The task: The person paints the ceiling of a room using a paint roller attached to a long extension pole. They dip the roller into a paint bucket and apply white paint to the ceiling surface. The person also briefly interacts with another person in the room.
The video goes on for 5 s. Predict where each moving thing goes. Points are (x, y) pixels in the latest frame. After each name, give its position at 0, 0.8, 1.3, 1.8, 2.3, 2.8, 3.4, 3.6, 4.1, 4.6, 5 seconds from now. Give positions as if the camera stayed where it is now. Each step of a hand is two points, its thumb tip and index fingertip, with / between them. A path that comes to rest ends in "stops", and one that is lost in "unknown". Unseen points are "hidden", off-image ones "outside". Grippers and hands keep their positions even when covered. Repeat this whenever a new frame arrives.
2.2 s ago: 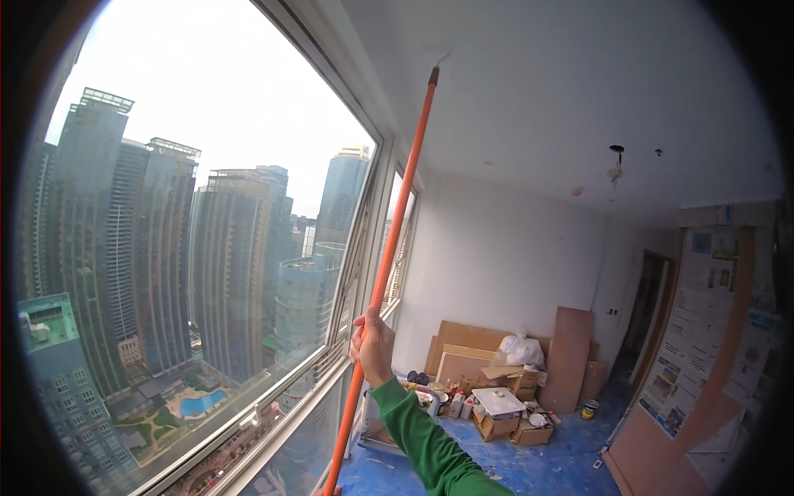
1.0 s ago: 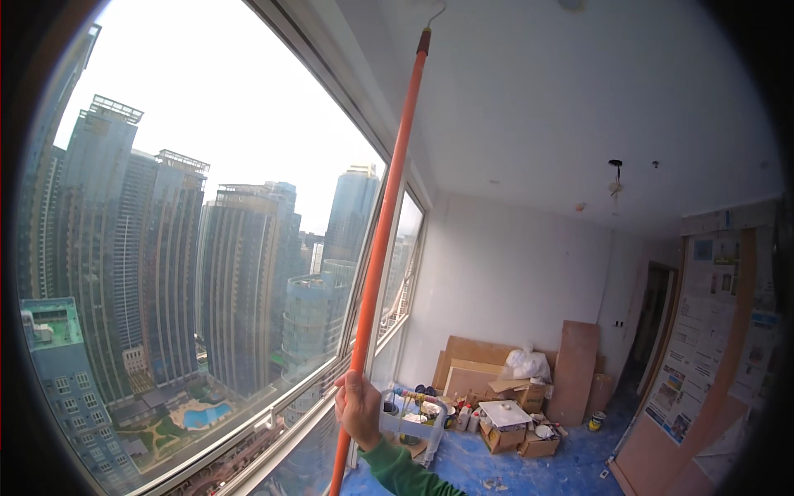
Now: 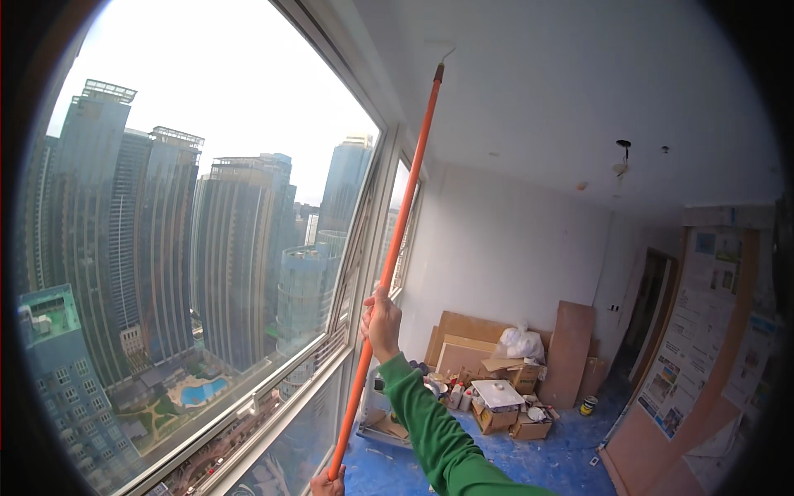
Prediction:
paint roller on orange extension pole: (398, 233) (413, 225) (405, 221) (384, 216) (366, 231) (347, 230) (334, 234) (334, 238) (354, 238) (365, 232) (376, 221)
left hand: (338, 474)/(342, 479) (364, 409)/(358, 418) (357, 402)/(351, 413) (328, 424)/(321, 436) (311, 467)/(312, 472) (300, 488)/(304, 490) (300, 490)/(304, 492) (302, 488)/(306, 490) (305, 484)/(308, 487) (311, 467)/(313, 470) (320, 445)/(319, 450)
right hand: (386, 287)/(368, 306) (407, 245)/(393, 260) (399, 239)/(386, 254) (376, 246)/(360, 263) (350, 282)/(334, 301) (321, 316)/(305, 332) (297, 356)/(283, 366) (300, 359)/(285, 369) (326, 326)/(311, 342) (345, 291)/(332, 309) (361, 267)/(348, 285)

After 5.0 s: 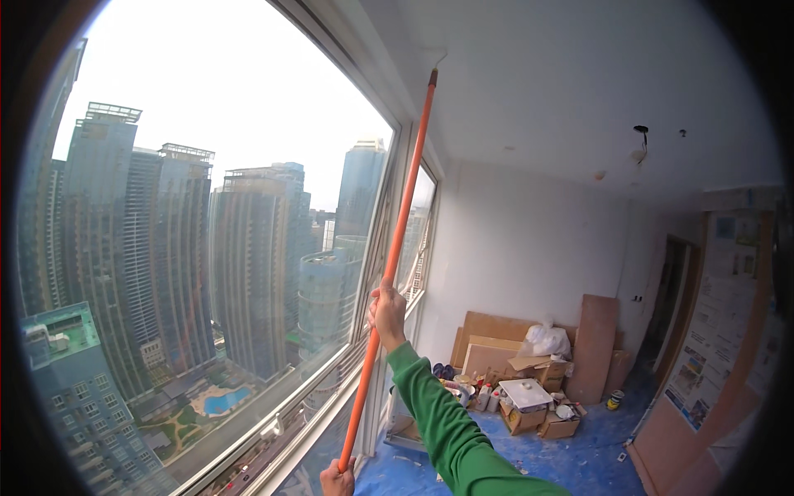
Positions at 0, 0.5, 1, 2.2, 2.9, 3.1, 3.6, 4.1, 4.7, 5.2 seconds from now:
paint roller on orange extension pole: (401, 226) (412, 220) (410, 216) (361, 247) (365, 255) (382, 253) (394, 252) (404, 242) (414, 238) (419, 230)
left hand: (350, 465)/(349, 470) (366, 427)/(359, 439) (360, 416)/(352, 427) outside outside outside outside (365, 490)/(366, 494) (379, 445)/(373, 455) (383, 413)/(377, 424)
right hand: (387, 277)/(375, 297) (404, 251)/(391, 270) (403, 241)/(389, 258) (342, 337)/(326, 356) (338, 396)/(323, 410) (353, 390)/(337, 403) (379, 361)/(361, 376) (393, 321)/(377, 339) (406, 280)/(394, 299) (415, 253)/(404, 270)

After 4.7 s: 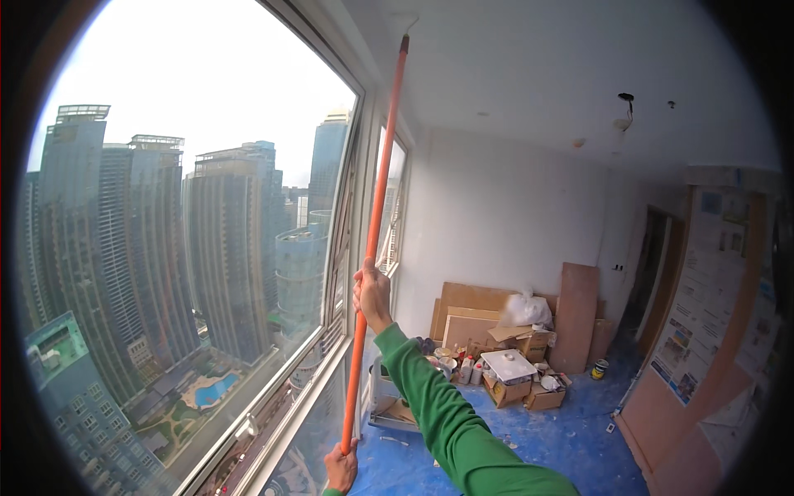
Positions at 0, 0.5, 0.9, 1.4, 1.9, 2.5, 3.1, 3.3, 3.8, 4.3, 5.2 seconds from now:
paint roller on orange extension pole: (377, 208) (384, 199) (402, 202) (416, 197) (421, 195) (422, 219) (404, 228) (395, 228) (385, 235) (406, 227) (429, 218)
left hand: (357, 441)/(352, 452) (358, 405)/(353, 416) (375, 408)/(368, 418) (390, 417)/(384, 431) (392, 427)/(387, 440) (393, 494)/outside outside outside outside outside (411, 477)/(409, 477)
right hand: (370, 257)/(358, 278) (380, 225)/(369, 245) (398, 229)/(386, 249) (416, 225)/(403, 246) (421, 226)/(407, 248) (423, 288)/(402, 314) (403, 365)/(380, 385) (397, 392)/(374, 411) (387, 437)/(362, 444) (403, 378)/(383, 396) (434, 292)/(416, 315)

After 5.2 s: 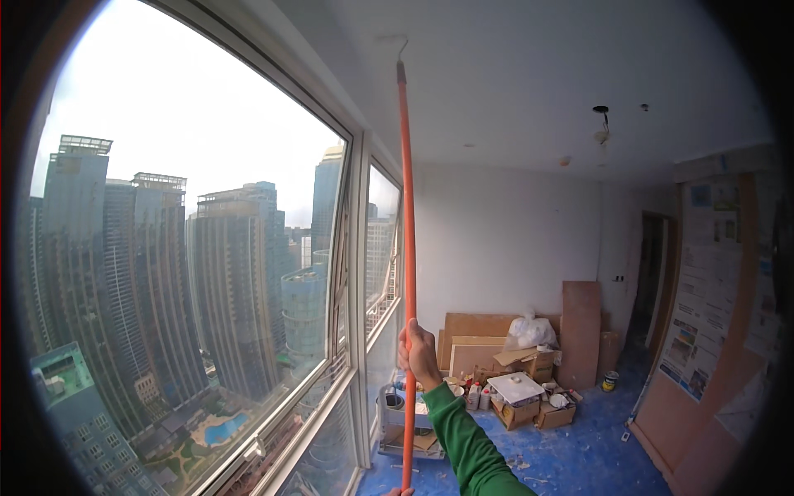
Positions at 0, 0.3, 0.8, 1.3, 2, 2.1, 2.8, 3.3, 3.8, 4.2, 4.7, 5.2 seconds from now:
paint roller on orange extension pole: (411, 253) (413, 248) (416, 238) (421, 237) (418, 239) (418, 242) (412, 257) (403, 263) (402, 265) (416, 285) (421, 308) (398, 273)
left hand: (411, 491)/(410, 492) (410, 477)/(409, 475) (414, 444)/(405, 456) (421, 432)/(413, 445) (418, 457)/(410, 467) (418, 465)/(409, 475) outside outside outside outside outside (385, 474)/(380, 487)
right hand: (416, 318)/(402, 339) (418, 298)/(406, 318) (420, 270)/(410, 289) (425, 261)/(416, 280) (423, 274)/(413, 296) (423, 280)/(413, 302) (415, 332)/(401, 355) (404, 377)/(387, 398) (397, 415)/(378, 431) (405, 431)/(387, 444) (417, 378)/(394, 395) (403, 312)/(390, 319)

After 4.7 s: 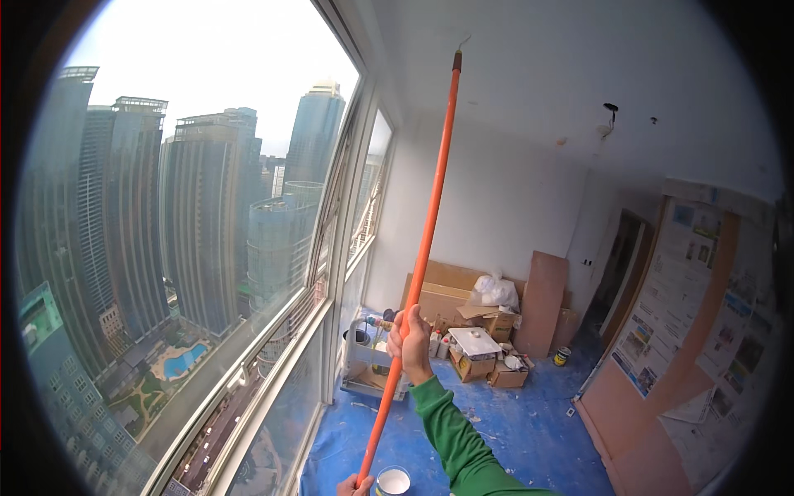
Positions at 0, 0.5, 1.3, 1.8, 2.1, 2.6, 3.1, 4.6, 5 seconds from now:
paint roller on orange extension pole: (426, 243) (409, 208) (406, 179) (396, 178) (393, 165) (384, 178) (431, 263) (553, 294) (562, 284)
left hand: (369, 478)/(372, 484) (374, 403)/(367, 417) (369, 358)/(365, 374) (360, 357)/(356, 374) (354, 345)/(349, 363) (345, 392)/(342, 406) (374, 463)/(368, 466) (557, 289)/(555, 297) (565, 289)/(562, 295)
right hand: (421, 307)/(396, 322) (407, 245)/(392, 250) unknown

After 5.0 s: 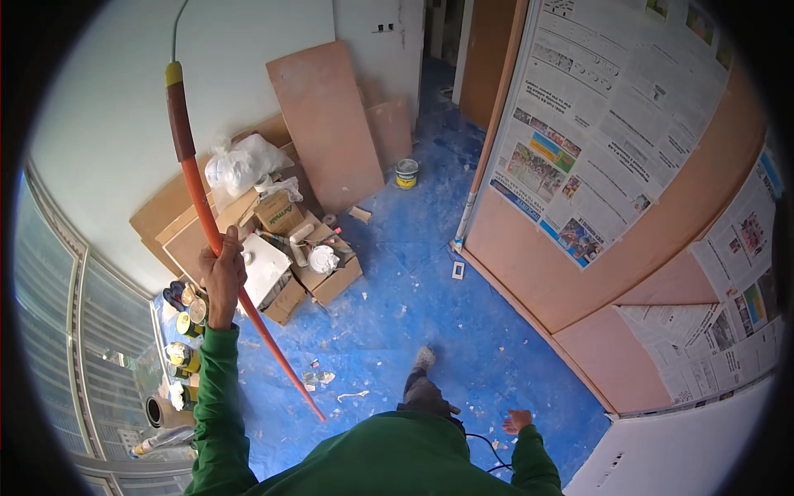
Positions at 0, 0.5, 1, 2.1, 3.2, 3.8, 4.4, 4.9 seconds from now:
paint roller on orange extension pole: (208, 223) (320, 126) (365, 88) (405, 45) (440, 45) (434, 57) (433, 64) (444, 66)
left hand: (229, 228)/(235, 254) (332, 149)/(330, 162) (373, 99)/(371, 105) (418, 51)/(420, 53) (433, 44)/(439, 48) (428, 56)/(434, 59) (428, 63)/(432, 66) (438, 66)/(440, 68)
right hand: (507, 409)/(506, 413) (449, 187)/(449, 192) (465, 110)/(465, 114) (434, 57)/(433, 59) (420, 44)/(421, 47) (420, 42)/(421, 45) (429, 48)/(428, 51) (450, 55)/(448, 59)

